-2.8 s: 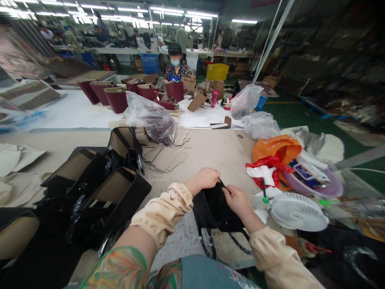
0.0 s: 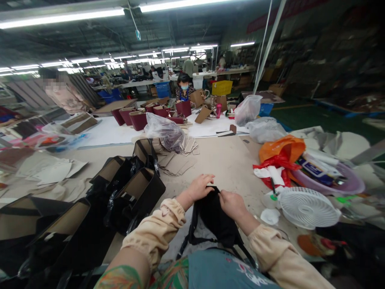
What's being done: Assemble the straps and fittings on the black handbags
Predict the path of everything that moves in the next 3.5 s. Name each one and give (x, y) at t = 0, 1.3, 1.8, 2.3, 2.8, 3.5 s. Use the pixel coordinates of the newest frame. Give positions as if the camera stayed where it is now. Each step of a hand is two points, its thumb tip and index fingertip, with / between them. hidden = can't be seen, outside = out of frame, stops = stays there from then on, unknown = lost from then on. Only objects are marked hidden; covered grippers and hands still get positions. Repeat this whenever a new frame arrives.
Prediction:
left hand: (213, 190)/(214, 187) (214, 187)/(212, 185) (214, 188)/(214, 187) (209, 190)/(212, 185) (210, 191)/(212, 187) (200, 191)/(201, 186)
right hand: (220, 194)/(222, 198) (219, 194)/(222, 199) (219, 194)/(221, 196) (218, 190)/(218, 191) stops

